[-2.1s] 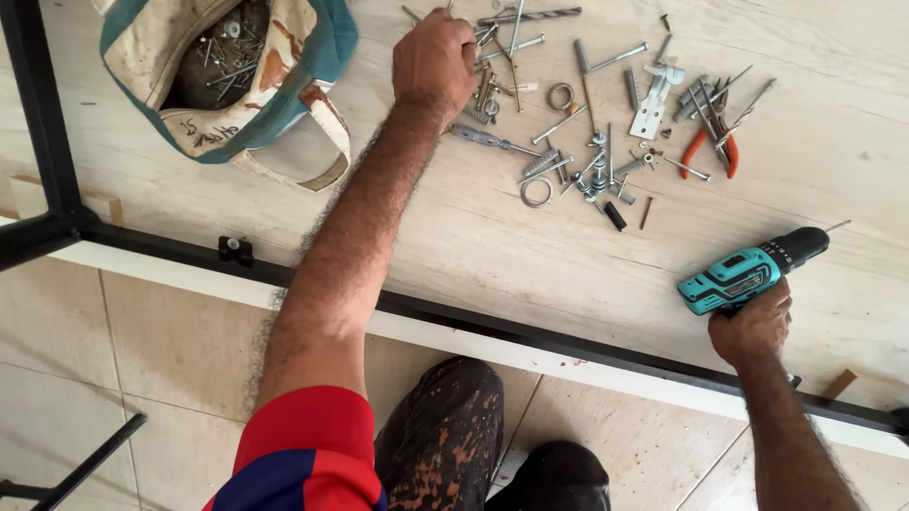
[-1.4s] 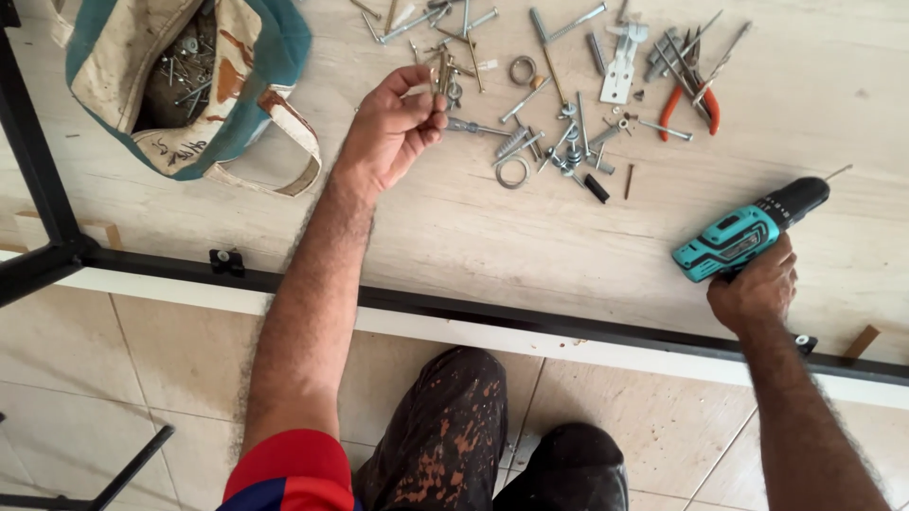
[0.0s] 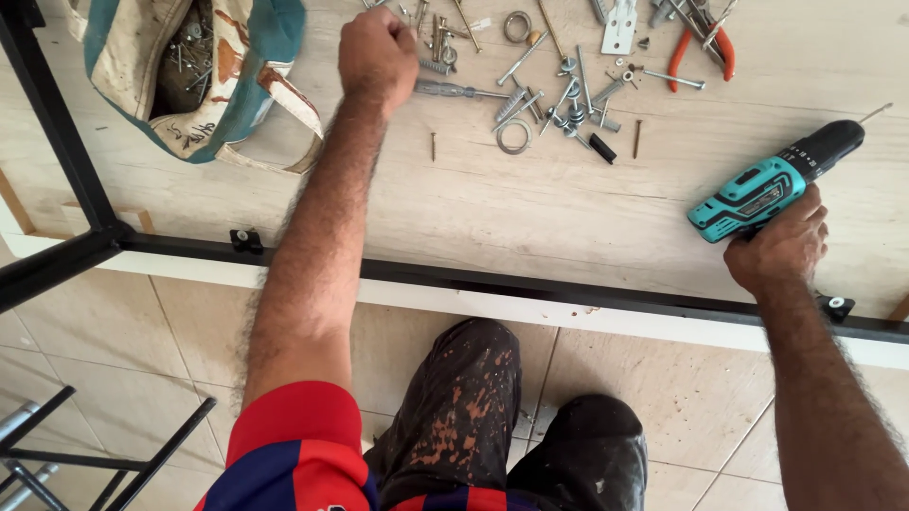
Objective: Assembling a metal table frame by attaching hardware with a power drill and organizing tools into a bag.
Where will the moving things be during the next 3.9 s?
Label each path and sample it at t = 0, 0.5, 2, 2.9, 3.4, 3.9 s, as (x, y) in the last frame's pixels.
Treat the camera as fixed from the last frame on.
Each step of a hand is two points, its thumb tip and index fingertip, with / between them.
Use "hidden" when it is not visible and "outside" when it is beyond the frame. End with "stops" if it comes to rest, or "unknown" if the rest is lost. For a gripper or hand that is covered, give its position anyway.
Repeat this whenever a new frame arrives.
teal cordless drill: (763, 190) (758, 191) outside outside outside outside
left hand: (407, 41)/(413, 41) (430, 154)/(427, 153) (720, 374)/(721, 373) (884, 436)/(840, 434) (849, 370)/outside (845, 278)/(898, 228)
right hand: (744, 239)/(809, 189) (738, 242)/(806, 190) outside outside outside (876, 508)/(879, 509)

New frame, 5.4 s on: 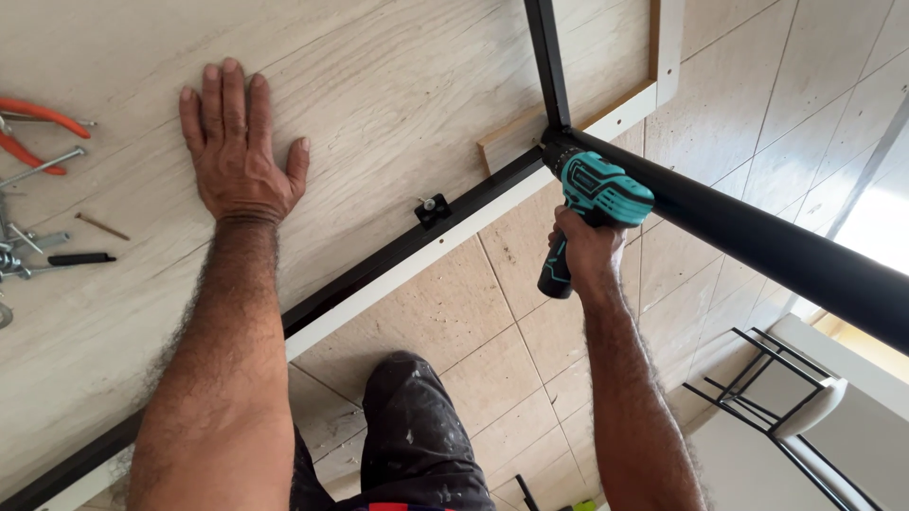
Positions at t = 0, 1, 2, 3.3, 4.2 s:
teal cordless drill: (596, 187) (602, 182) (610, 179) (367, 410) (347, 431)
left hand: (308, 133)/(261, 76) (307, 128)/(267, 76) (309, 147)/(272, 89) (199, 398)/(166, 377) (194, 400)/(168, 383)
right hand: (559, 212)/(562, 215) (565, 226)/(569, 212) (556, 200)/(552, 189) (366, 425)/(369, 415) (342, 449)/(311, 414)

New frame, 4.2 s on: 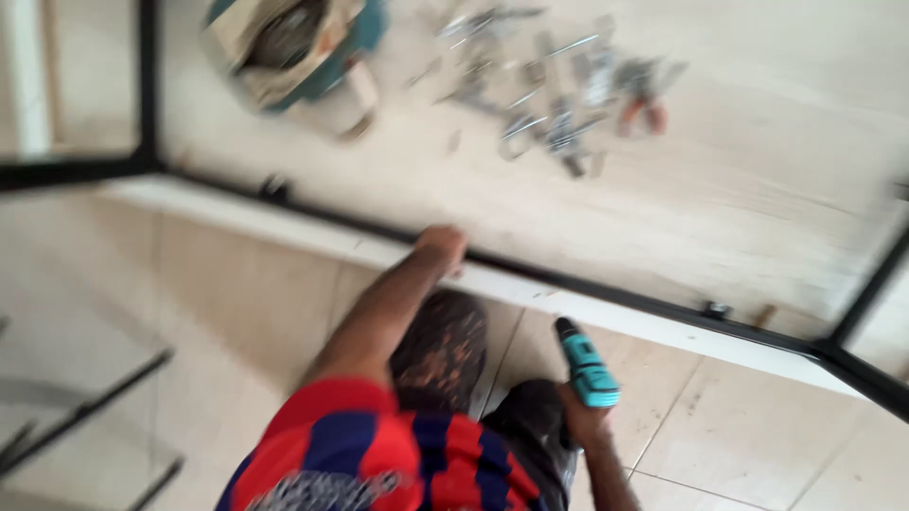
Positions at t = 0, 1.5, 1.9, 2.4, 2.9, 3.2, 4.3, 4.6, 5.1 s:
teal cordless drill: (587, 369) (643, 189) (588, 124) (588, 124) (588, 124) (588, 124) (570, 216) (483, 228) (466, 206)
left hand: (457, 278)/(454, 257) (479, 151)/(451, 157) (477, 139)/(445, 144) (475, 146)/(449, 148) (470, 144)/(448, 144) (465, 139)/(443, 148) (471, 154)/(450, 161) (472, 153)/(451, 160) (412, 164)/(399, 168)
right hand: (553, 383)/(566, 340) (644, 204)/(681, 196) outside outside unknown

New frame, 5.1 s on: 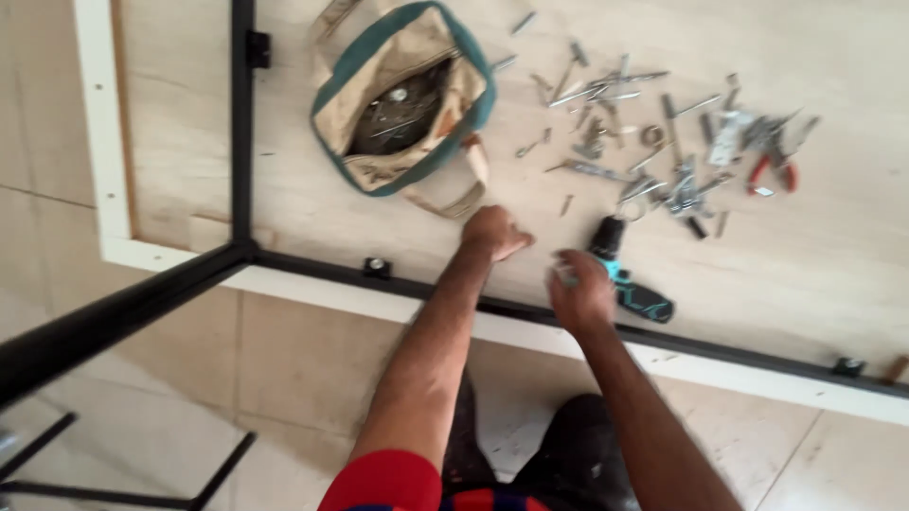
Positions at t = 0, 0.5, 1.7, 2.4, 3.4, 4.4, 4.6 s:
screw with washer: hidden hidden hidden hidden (438, 222) (427, 267) (410, 263)
left hand: (533, 238)/(511, 240) (469, 240)/(465, 242) (402, 104)/(394, 100) (417, 146)/(415, 148) (415, 206)/(426, 209) (423, 262)/(425, 254) (410, 262)/(409, 251)
right hand: (553, 274)/(558, 251) (481, 259)/(492, 270) (482, 255)/(494, 267) (559, 103)/(559, 105) (436, 230)/(442, 222) (418, 275)/(424, 271) (406, 276)/(412, 272)

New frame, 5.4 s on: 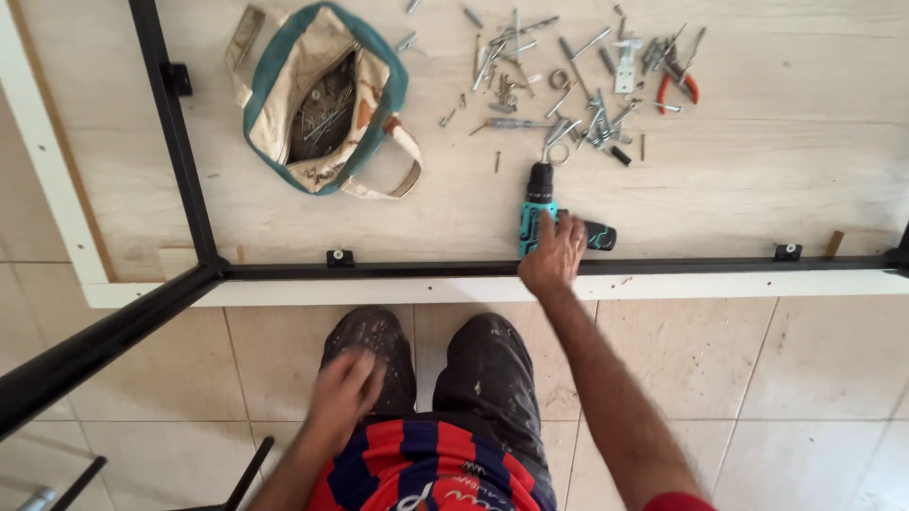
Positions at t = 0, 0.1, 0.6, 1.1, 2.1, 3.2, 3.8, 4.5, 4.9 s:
teal cordless drill: (537, 224) (536, 219) (536, 223) (536, 228) (455, 368) hidden hidden hidden outside
screw with washer: (314, 325) (308, 338) (272, 414) (255, 402) hidden hidden hidden outside outside
left hand: (369, 357)/(376, 366) (344, 403)/(355, 409) (272, 428)/(289, 402) (245, 438)/(274, 424) outside outside unknown
right hand: (537, 259)/(539, 214) (537, 258)/(557, 198) (533, 277)/(560, 202) (527, 281)/(565, 204) (466, 417)/(486, 352) unknown

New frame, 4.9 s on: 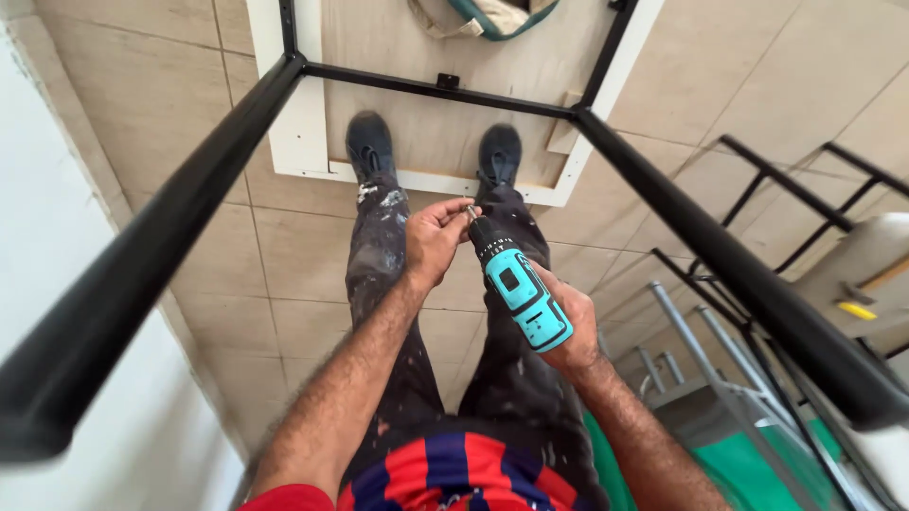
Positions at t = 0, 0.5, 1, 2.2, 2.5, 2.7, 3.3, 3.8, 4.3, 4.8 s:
teal cordless drill: (523, 294) (472, 225) (461, 131) (459, 125) stops
screw with washer: (472, 212) (445, 162) (452, 89) (450, 84) (449, 86) (449, 83) (449, 85) (450, 85) hidden hidden
left hand: (466, 214)/(471, 197) (444, 165)/(449, 153) (443, 97)/(455, 84) (432, 76)/(434, 83) (434, 77)/(437, 83) (432, 76)/(434, 84) (446, 69)/(443, 81) (442, 73)/(443, 84) (443, 77)/(442, 86) (447, 71)/(443, 78)
right hand: (511, 302)/(521, 256) (475, 229)/(478, 192) (467, 146)/(474, 111) (470, 138)/(475, 104) (470, 139)/(475, 103) (467, 138)/(475, 102) (466, 140)/(473, 105) (461, 144)/(471, 122) (466, 137)/(475, 124) (468, 137)/(476, 122)

